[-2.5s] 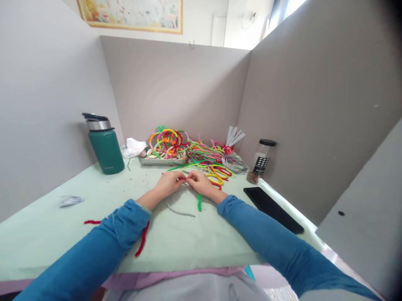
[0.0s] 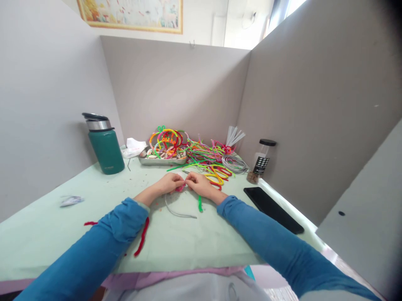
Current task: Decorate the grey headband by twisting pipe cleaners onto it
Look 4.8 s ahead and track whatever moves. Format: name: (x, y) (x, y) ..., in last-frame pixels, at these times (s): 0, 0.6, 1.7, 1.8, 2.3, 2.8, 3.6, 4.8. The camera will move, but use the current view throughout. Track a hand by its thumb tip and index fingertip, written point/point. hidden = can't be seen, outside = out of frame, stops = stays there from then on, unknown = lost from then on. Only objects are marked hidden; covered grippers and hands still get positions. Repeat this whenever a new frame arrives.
pink pipe cleaner: (181, 188) (180, 188) (181, 188) (181, 188) (182, 188) (183, 185) (183, 182) (180, 180)

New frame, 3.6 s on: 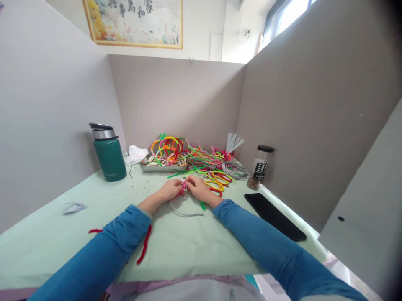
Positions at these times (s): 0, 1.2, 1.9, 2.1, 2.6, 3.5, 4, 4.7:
pink pipe cleaner: (183, 188) (181, 187) (176, 187) (175, 186) (173, 186) (176, 182) (175, 184) (180, 184)

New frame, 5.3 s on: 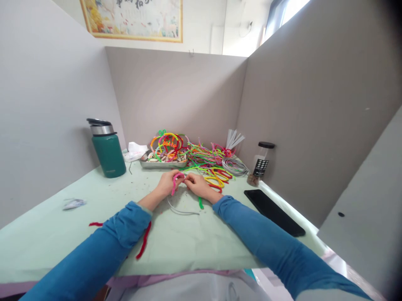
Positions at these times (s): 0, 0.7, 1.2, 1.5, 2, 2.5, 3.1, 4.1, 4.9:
pink pipe cleaner: (175, 181) (174, 175) (176, 175) (178, 179) (179, 180) (183, 183) (181, 189) (182, 188) (183, 186)
left hand: (184, 179)/(183, 179) (184, 180)/(185, 180) (185, 180)/(185, 181) (185, 182)/(186, 183) (184, 182)/(186, 182) (184, 181)/(184, 185) (185, 184)/(182, 191) stops

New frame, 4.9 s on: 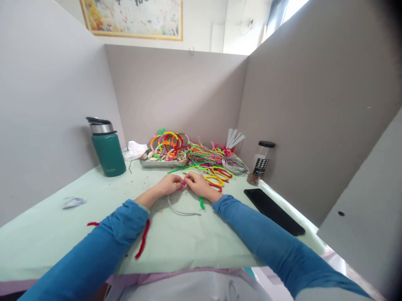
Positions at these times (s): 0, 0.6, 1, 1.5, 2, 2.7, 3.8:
pink pipe cleaner: (183, 185) (182, 186) (172, 182) (178, 192) (175, 193) (175, 185) (171, 175)

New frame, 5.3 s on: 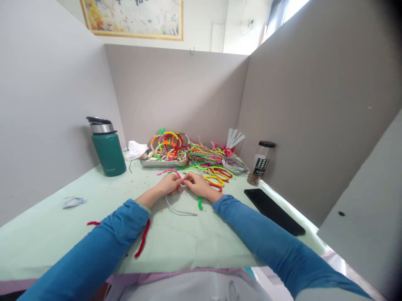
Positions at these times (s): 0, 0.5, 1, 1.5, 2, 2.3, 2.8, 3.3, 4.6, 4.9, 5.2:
pink pipe cleaner: (172, 171) (173, 171) (175, 171) (175, 170) (175, 170) (175, 170) (175, 170) (175, 170) (173, 169) (181, 178) (182, 179)
left hand: (185, 180)/(180, 189) (186, 178)/(181, 188) (185, 178)/(179, 189) (186, 178)/(179, 189) (186, 178)/(179, 189) (186, 178)/(180, 189) (187, 179)/(180, 189) (186, 178)/(180, 189) (185, 177)/(183, 178) stops

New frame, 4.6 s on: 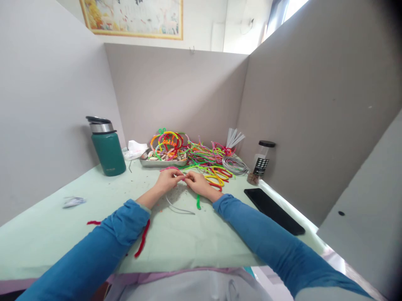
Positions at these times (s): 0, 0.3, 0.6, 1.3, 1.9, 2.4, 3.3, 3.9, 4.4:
pink pipe cleaner: (173, 169) (181, 178) (182, 179) stops

